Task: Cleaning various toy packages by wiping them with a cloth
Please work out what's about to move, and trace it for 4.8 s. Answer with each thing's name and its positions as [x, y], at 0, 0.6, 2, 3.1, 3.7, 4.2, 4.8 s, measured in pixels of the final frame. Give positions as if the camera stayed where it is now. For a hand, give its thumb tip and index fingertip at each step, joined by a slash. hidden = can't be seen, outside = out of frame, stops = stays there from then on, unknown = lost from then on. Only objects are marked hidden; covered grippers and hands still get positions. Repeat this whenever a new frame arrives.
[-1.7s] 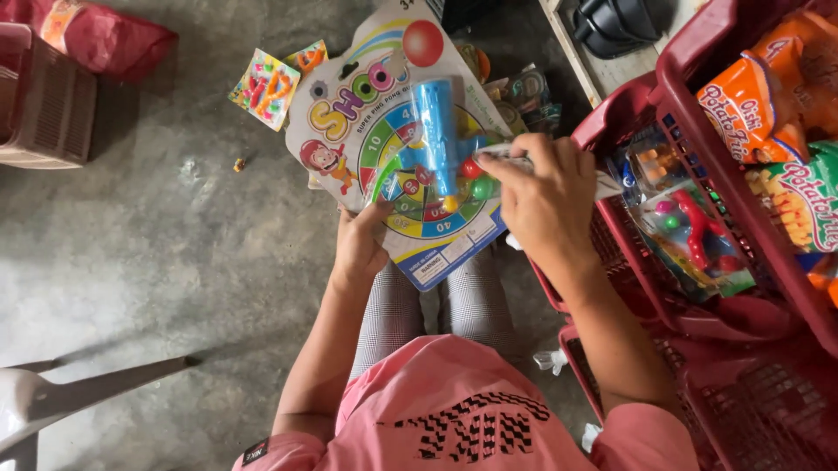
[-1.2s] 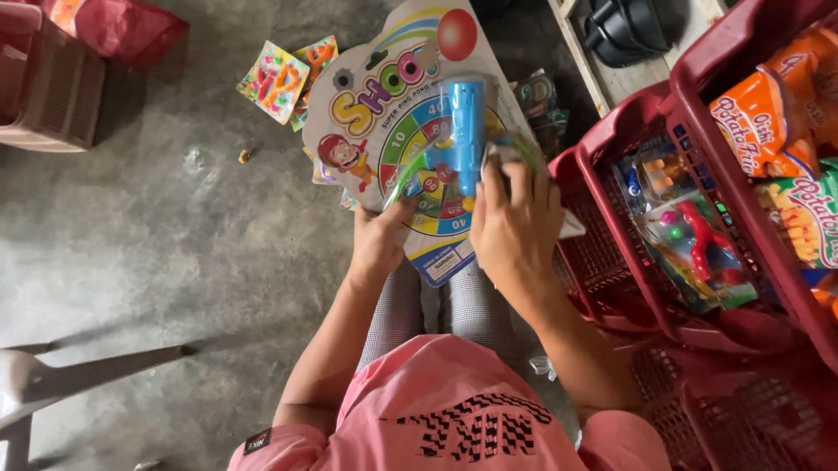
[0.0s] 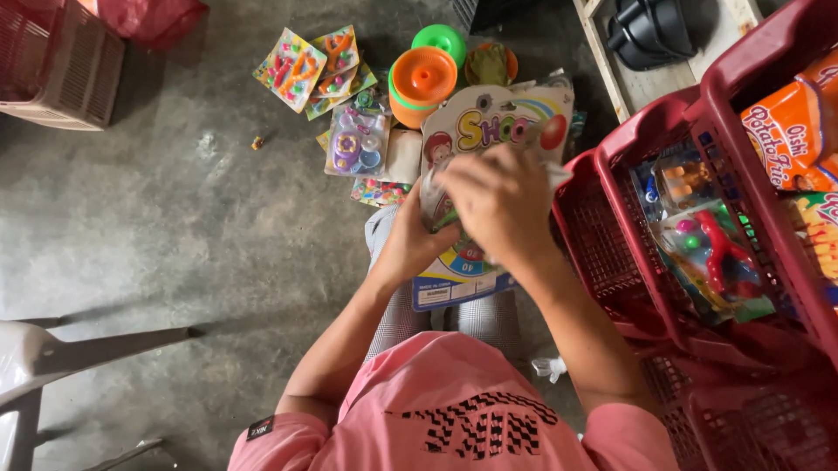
Shoot ping pong crossbow toy package: [487, 177] [478, 223] [492, 229] [464, 198] [463, 193] [466, 185] [460, 174]
white cloth: [478, 183] [511, 161] [470, 167] [567, 120] [584, 123] [614, 144] [616, 157]
left hand: [460, 231]/[450, 189] [456, 248]/[446, 176] [444, 233]/[436, 173] [414, 224]/[402, 157] [413, 223]/[392, 154] [411, 223]/[387, 156] [404, 219]/[370, 154]
right hand: [455, 175]/[441, 177] [488, 111]/[481, 106] [439, 170]/[446, 151] [550, 127]/[539, 126] [546, 139]/[552, 127] [591, 160]/[581, 141] [585, 162]/[572, 147]

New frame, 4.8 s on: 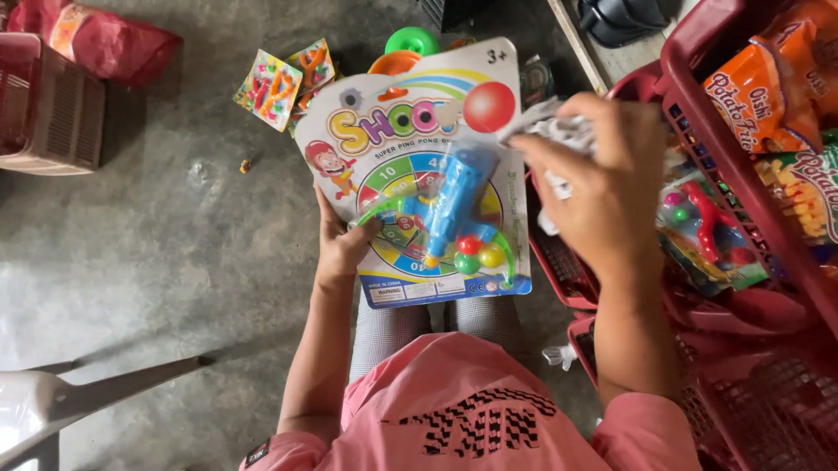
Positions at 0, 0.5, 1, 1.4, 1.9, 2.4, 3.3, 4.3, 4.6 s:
Shoot ping pong crossbow toy package: [424, 177] [421, 172] [423, 173] [414, 168] [417, 159] [411, 161] [416, 150] [433, 166] [422, 161]
white cloth: [560, 144] [534, 185] [514, 162] [453, 198] [468, 192] [457, 191] [436, 207] [420, 192] [413, 192]
left hand: [374, 227]/[333, 168] [373, 226]/[329, 167] [384, 234]/[354, 177] [391, 231]/[357, 175] [391, 221]/[352, 167] [396, 220]/[351, 169] [406, 209]/[377, 172] [370, 172]/[405, 180] [370, 163]/[411, 177]
right hand: [532, 152]/[516, 140] [513, 202]/[499, 194] [500, 140]/[486, 137] [436, 177]/[431, 176] [447, 170]/[438, 157] [445, 167]/[435, 163] [420, 178]/[413, 166] [371, 211]/[378, 211] [406, 204]/[398, 208]

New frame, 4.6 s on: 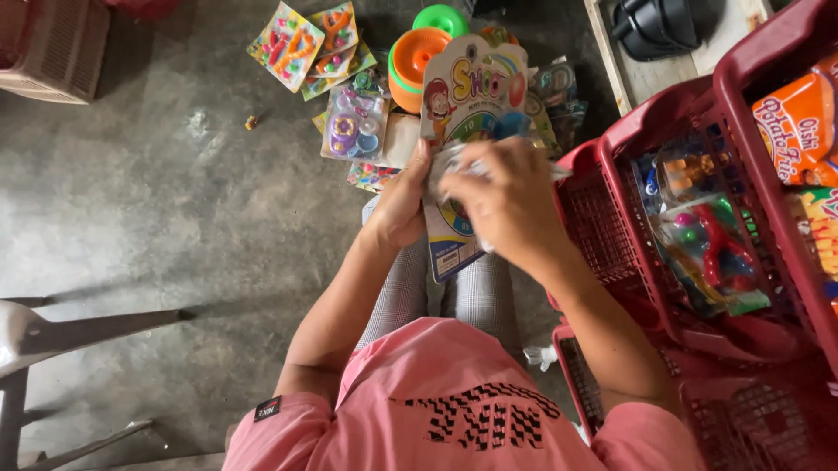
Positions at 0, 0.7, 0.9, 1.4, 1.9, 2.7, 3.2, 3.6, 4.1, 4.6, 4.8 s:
Shoot ping pong crossbow toy package: [474, 137] [446, 112] [453, 93] [461, 124] [456, 108] [421, 97] [423, 105] [448, 115] [429, 97] [454, 84] [446, 93]
white cloth: [465, 167] [473, 161] [509, 170] [479, 180] [507, 174] [575, 162] [548, 159] [577, 155] [550, 221] [538, 196] [500, 228]
left hand: [421, 131]/[457, 153] [394, 113]/[392, 89] [416, 129]/[407, 101] [393, 123]/[385, 106] [383, 109]/[374, 104] [330, 105]/[323, 95] [341, 102]/[330, 100] [362, 124]/[374, 109] [350, 99]/[335, 99] [378, 126]/[352, 142] [374, 123]/[349, 136]
right hand: [456, 179]/[446, 182] [459, 170]/[462, 162] [432, 146]/[443, 151] [452, 197]/[439, 186] [478, 182]/[458, 173] [559, 159]/[547, 160] [532, 159]/[519, 154] [563, 121]/[565, 108] [541, 180]/[545, 159] [491, 190]/[512, 155] [487, 203]/[483, 178]

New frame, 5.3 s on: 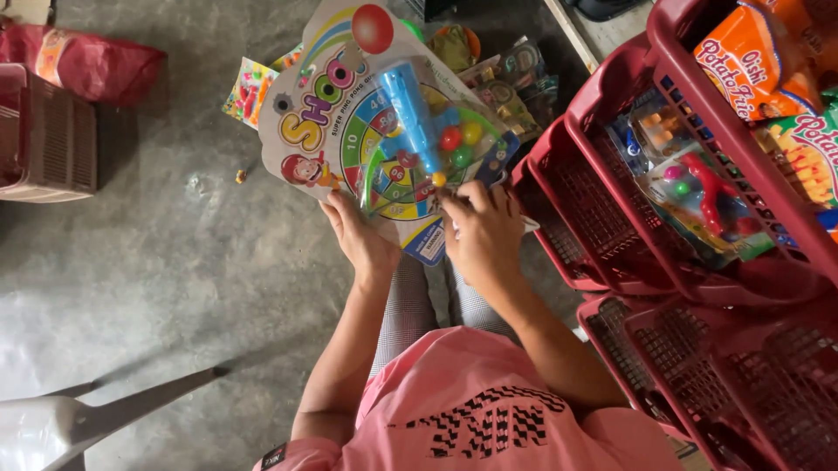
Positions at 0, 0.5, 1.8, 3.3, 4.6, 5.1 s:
Shoot ping pong crossbow toy package: [388, 128] [387, 131] [416, 163] [402, 225] [594, 229] [716, 227]
white cloth: [478, 216] [490, 211] [459, 174] [466, 143] [634, 348] [692, 343]
left hand: [326, 179]/[309, 191] [345, 189]/[331, 199] [390, 195]/[404, 176] [393, 210]/[387, 188] [545, 192]/[541, 184] [625, 216]/[624, 187]
right hand: [447, 214]/[441, 198] [451, 198]/[450, 192] [428, 174]/[439, 161] [449, 119]/[440, 99] [630, 302]/[625, 290] [720, 299]/[722, 298]

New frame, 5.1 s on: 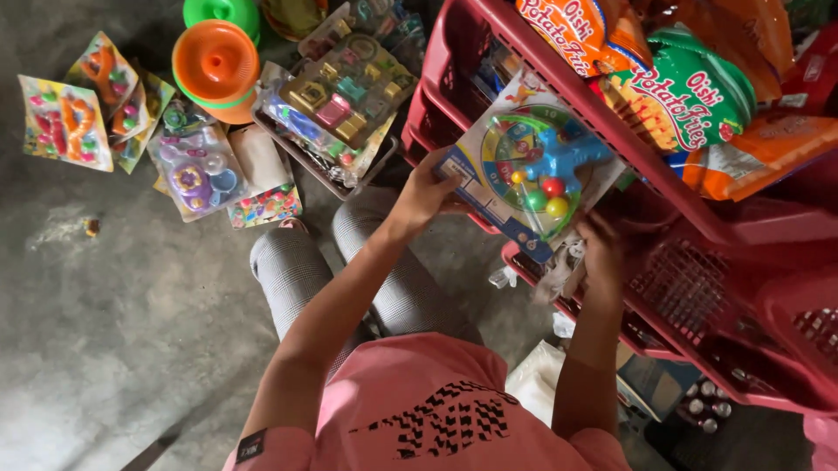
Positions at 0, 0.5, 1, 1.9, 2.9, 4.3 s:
Shoot ping pong crossbow toy package: [534, 167] [564, 143] [528, 121] [497, 214] stops
white cloth: [560, 272] [572, 243] [527, 218] [189, 202] [177, 181] [133, 258]
left hand: [461, 177]/[455, 146] [547, 148]/[538, 125] [526, 152]/[524, 117] [158, 143]/[126, 128] [95, 184]/[117, 195] [142, 240]/[95, 197]
right hand: [572, 223]/[573, 221] [607, 197]/[600, 203] [551, 183]/[554, 179] [200, 150]/[147, 92] [236, 123]/[234, 130] [150, 218]/[82, 210]

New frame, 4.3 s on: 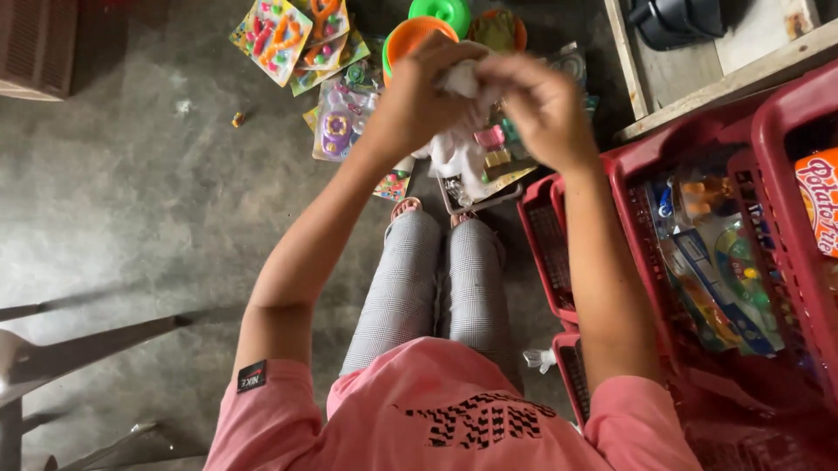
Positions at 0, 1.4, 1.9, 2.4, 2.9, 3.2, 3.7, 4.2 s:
white cloth: [458, 124] [522, 168] [527, 214] [538, 302] [547, 310] [540, 295] [615, 231] [509, 138]
blue Battle Top toy package: [360, 73] [360, 73] [360, 73] [421, 30] [424, 109] [424, 144] [537, 195] hidden
left hand: [472, 115]/[487, 58] [520, 134]/[518, 146] [429, 136]/[428, 135] [423, 108]/[417, 99] [402, 153]/[398, 152] [414, 187]/[398, 181] [430, 219]/[435, 194] [464, 225]/[473, 198]
right hand: [497, 102]/[480, 62] [545, 142]/[535, 149] [563, 183]/[546, 189] [586, 290]/[560, 274] [587, 298]/[565, 281] [590, 270]/[561, 267] [681, 206]/[648, 191] [523, 152]/[498, 150]

